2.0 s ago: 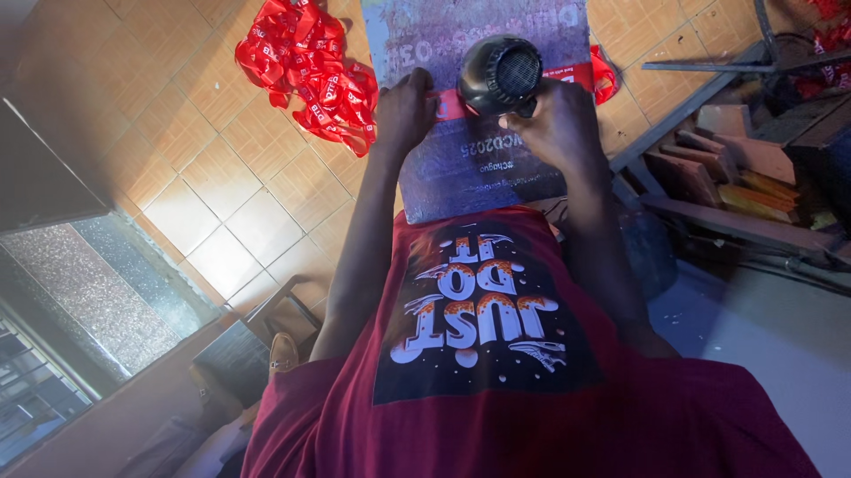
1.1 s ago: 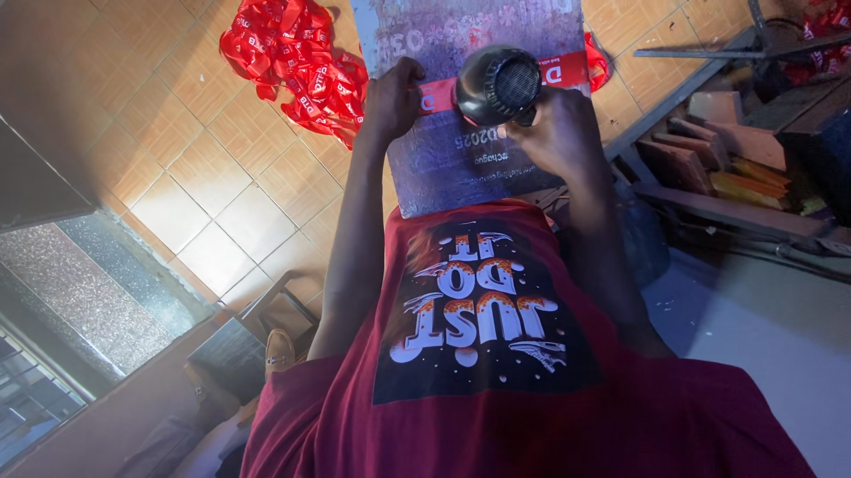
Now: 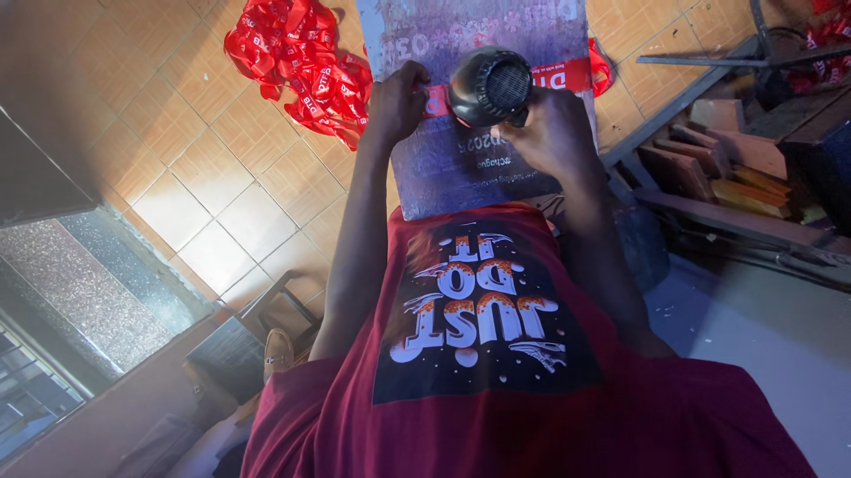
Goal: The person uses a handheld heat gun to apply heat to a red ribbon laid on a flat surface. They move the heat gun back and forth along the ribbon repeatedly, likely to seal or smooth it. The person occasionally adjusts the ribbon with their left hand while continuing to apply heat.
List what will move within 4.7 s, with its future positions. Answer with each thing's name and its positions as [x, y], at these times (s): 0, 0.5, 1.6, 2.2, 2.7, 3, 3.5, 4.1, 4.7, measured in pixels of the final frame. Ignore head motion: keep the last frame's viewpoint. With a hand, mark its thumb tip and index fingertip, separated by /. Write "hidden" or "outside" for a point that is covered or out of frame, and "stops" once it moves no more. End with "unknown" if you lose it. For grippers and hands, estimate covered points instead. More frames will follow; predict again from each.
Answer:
black heat gun: [491, 88] [550, 80] [505, 74] [541, 85] [499, 78] [518, 79] [559, 94] stops
long red printed ribbon: [440, 101] [490, 89] [450, 105] [477, 98] [436, 111] [436, 111] [436, 111] [498, 86] [493, 84]
left hand: [420, 93]/[424, 80] [440, 89]/[437, 84] [429, 95]/[409, 93] [425, 91]/[424, 88] [481, 126]/[458, 32] [512, 117]/[514, 45] [531, 118]/[542, 62] [441, 92]/[437, 88] [439, 82]/[433, 84]
right hand: [491, 128]/[506, 114] [538, 123]/[561, 118] [501, 120]/[518, 108] [531, 129]/[555, 120] [498, 122]/[519, 102] [523, 122]/[551, 110] [549, 134]/[576, 123] stops

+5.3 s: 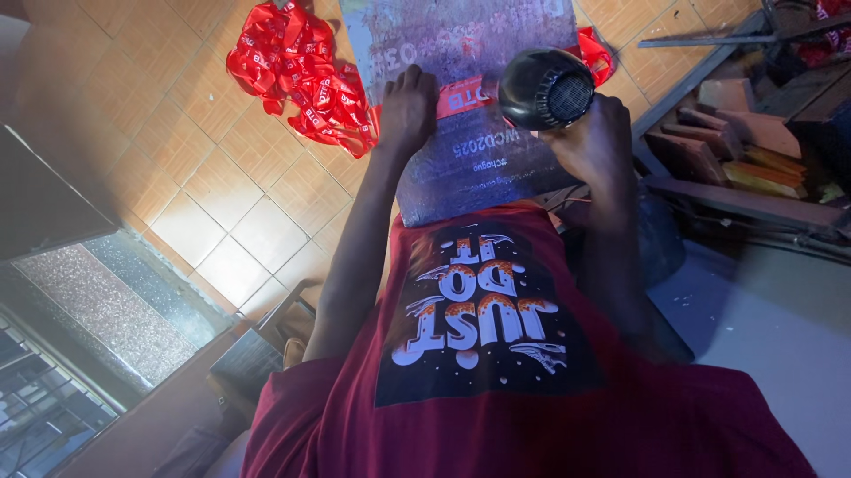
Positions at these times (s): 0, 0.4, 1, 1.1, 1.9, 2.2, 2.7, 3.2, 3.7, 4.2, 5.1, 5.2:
black heat gun: [545, 90] [548, 89] [537, 93] [536, 93] [556, 88] [553, 85] [481, 88] [500, 99] [531, 89] [497, 95] [473, 91] [476, 90]
long red printed ribbon: [471, 94] [471, 93] [464, 95] [464, 95] [469, 93] [469, 92] [425, 103] [432, 101] [448, 95] [435, 101] [421, 112] [422, 111]
left hand: [428, 94]/[427, 92] [402, 102]/[406, 94] [392, 99]/[394, 99] [395, 98]/[393, 98] [402, 101]/[397, 97] [433, 100]/[425, 85] [418, 102]/[415, 94] [415, 111]/[415, 91] [420, 108]/[413, 89] [422, 103]/[415, 88] [419, 109]/[410, 88] [421, 112]/[410, 88]
right hand: [534, 131]/[564, 124] [539, 126]/[572, 124] [526, 134]/[567, 124] [525, 133]/[568, 123] [544, 128]/[575, 124] [543, 124]/[568, 121] [482, 126]/[502, 118] [498, 136]/[511, 121] [519, 133]/[560, 118] [497, 131]/[521, 121] [476, 130]/[497, 120] [476, 128]/[497, 119]

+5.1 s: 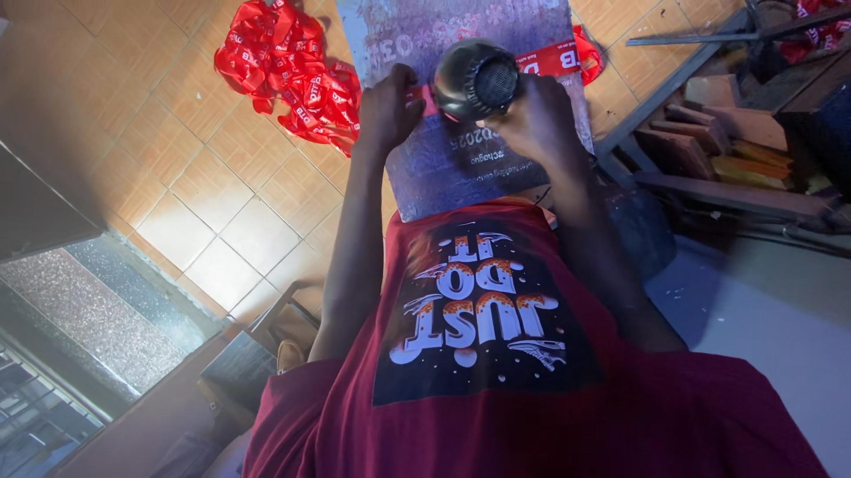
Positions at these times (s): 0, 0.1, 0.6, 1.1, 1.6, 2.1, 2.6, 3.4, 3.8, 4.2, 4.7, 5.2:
black heat gun: [476, 81] [479, 80] [502, 91] [494, 96] [494, 92] [542, 65] [514, 72] [505, 87] [467, 96] [517, 77] [513, 87] [544, 56]
long red printed ribbon: [428, 100] [430, 99] [449, 94] [442, 95] [439, 96] [473, 86] [452, 89] [448, 90] [417, 98] [458, 86] stops
left hand: [419, 102]/[410, 80] [421, 105]/[411, 81] [425, 115]/[409, 82] [422, 117]/[407, 82] [424, 115]/[410, 81] [453, 88]/[444, 76] [394, 104]/[391, 93] [420, 117]/[402, 87] [418, 116]/[401, 87] [420, 117]/[403, 86] [437, 85]/[427, 69] [389, 97]/[384, 84]
right hand: [479, 121]/[501, 111] [479, 119]/[501, 110] [501, 130]/[525, 112] [492, 137]/[520, 120] [489, 135]/[518, 115] [527, 111]/[555, 90] [507, 114]/[523, 98] [502, 127]/[525, 113] [478, 130]/[491, 119] [509, 121]/[533, 104] [510, 130]/[528, 110] [530, 104]/[552, 75]

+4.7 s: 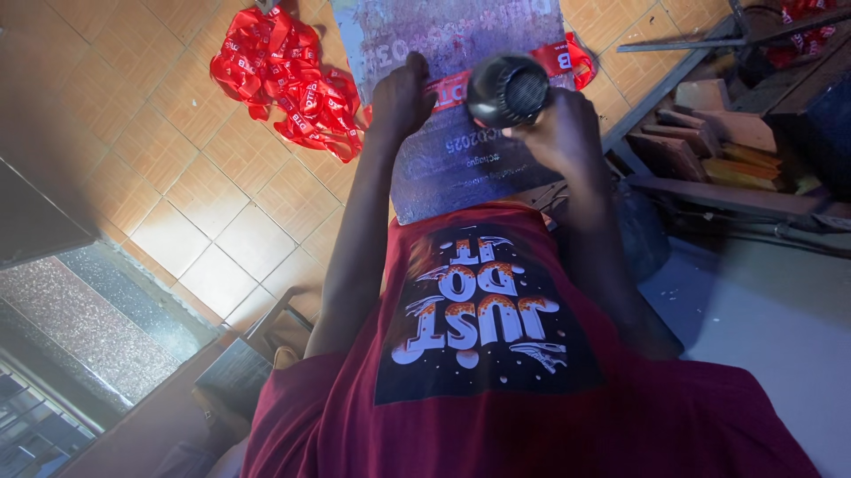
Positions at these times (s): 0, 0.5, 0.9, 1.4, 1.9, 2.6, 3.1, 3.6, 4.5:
black heat gun: [507, 92] [536, 62] [463, 83] [500, 81] [477, 98] [462, 86] [553, 62] [473, 88] [493, 97]
long red printed ribbon: [453, 90] [457, 89] [415, 103] [445, 96] [425, 100] [417, 103] [469, 85] [424, 107] [433, 104]
left hand: [432, 91]/[422, 75] [385, 103]/[380, 90] [407, 113]/[390, 95] [393, 99]/[387, 94] [396, 98]/[387, 93] [410, 109]/[399, 91] [415, 95]/[412, 81] [417, 115]/[401, 104] [410, 110]/[398, 103]
right hand: [505, 134]/[521, 115] [523, 108]/[545, 80] [469, 125]/[485, 110] [495, 123]/[521, 107] [481, 137]/[499, 118] [469, 125]/[489, 108] [536, 108]/[561, 90] [474, 128]/[491, 113] [481, 139]/[506, 124]

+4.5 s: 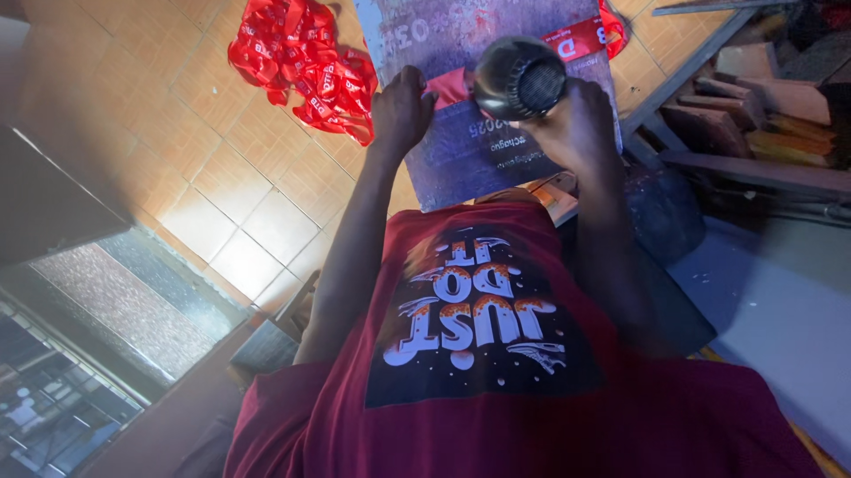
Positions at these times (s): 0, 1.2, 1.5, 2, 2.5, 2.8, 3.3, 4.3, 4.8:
black heat gun: [519, 78] [600, 49] [543, 62] [559, 59] [513, 86] [541, 81] [536, 76] [528, 73] [576, 53]
long red printed ribbon: [455, 86] [500, 71] [473, 87] [481, 83] [444, 95] [470, 86] [468, 85] [453, 91] [488, 87]
left hand: [430, 93]/[418, 87] [466, 79]/[461, 68] [410, 107]/[406, 106] [421, 98]/[407, 98] [420, 102]/[408, 96] [421, 101]/[407, 96] [420, 101]/[407, 95] [436, 83]/[431, 80] [424, 109]/[413, 103]
right hand: [506, 124]/[533, 107] [594, 94]/[624, 88] [543, 102]/[576, 90] [557, 93]/[588, 91] [525, 115]/[550, 107] [551, 115]/[578, 107] [547, 109]/[573, 98] [513, 119]/[539, 110] [568, 96]/[594, 84]

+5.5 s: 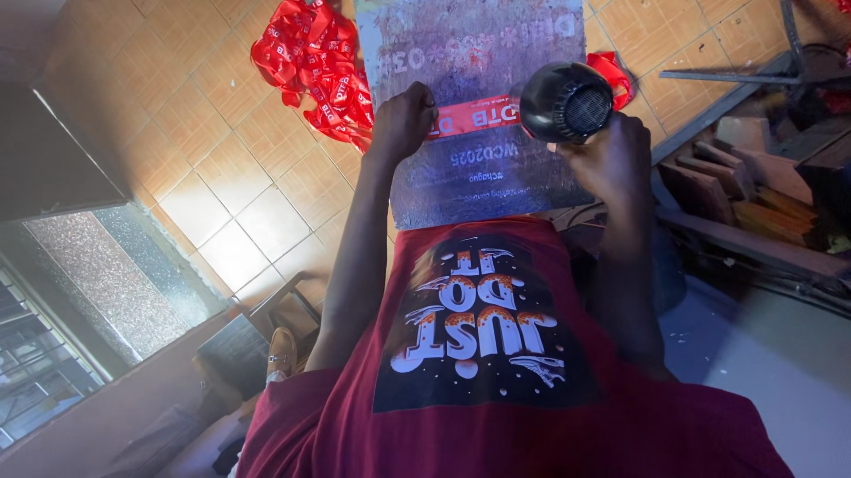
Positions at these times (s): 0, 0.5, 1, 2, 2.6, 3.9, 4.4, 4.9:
black heat gun: [565, 104] [523, 121] [554, 121] [518, 107] [592, 98] [489, 110] [488, 105] [462, 108]
long red printed ribbon: [485, 113] [460, 119] [481, 115] [459, 120] [491, 98] [433, 123] [394, 127] [394, 127]
left hand: [432, 111]/[424, 107] [432, 111]/[424, 107] [432, 115]/[424, 107] [440, 115]/[428, 107] [426, 95]/[427, 85] [425, 136]/[411, 93] [494, 142]/[483, 69] [479, 147]/[456, 72]
right hand: [550, 146]/[583, 139] [520, 160]/[549, 146] [541, 161]/[575, 151] [511, 149]/[539, 135] [569, 141]/[603, 148] [486, 152]/[511, 139] [507, 173]/[511, 113] [635, 51]/[603, 104]

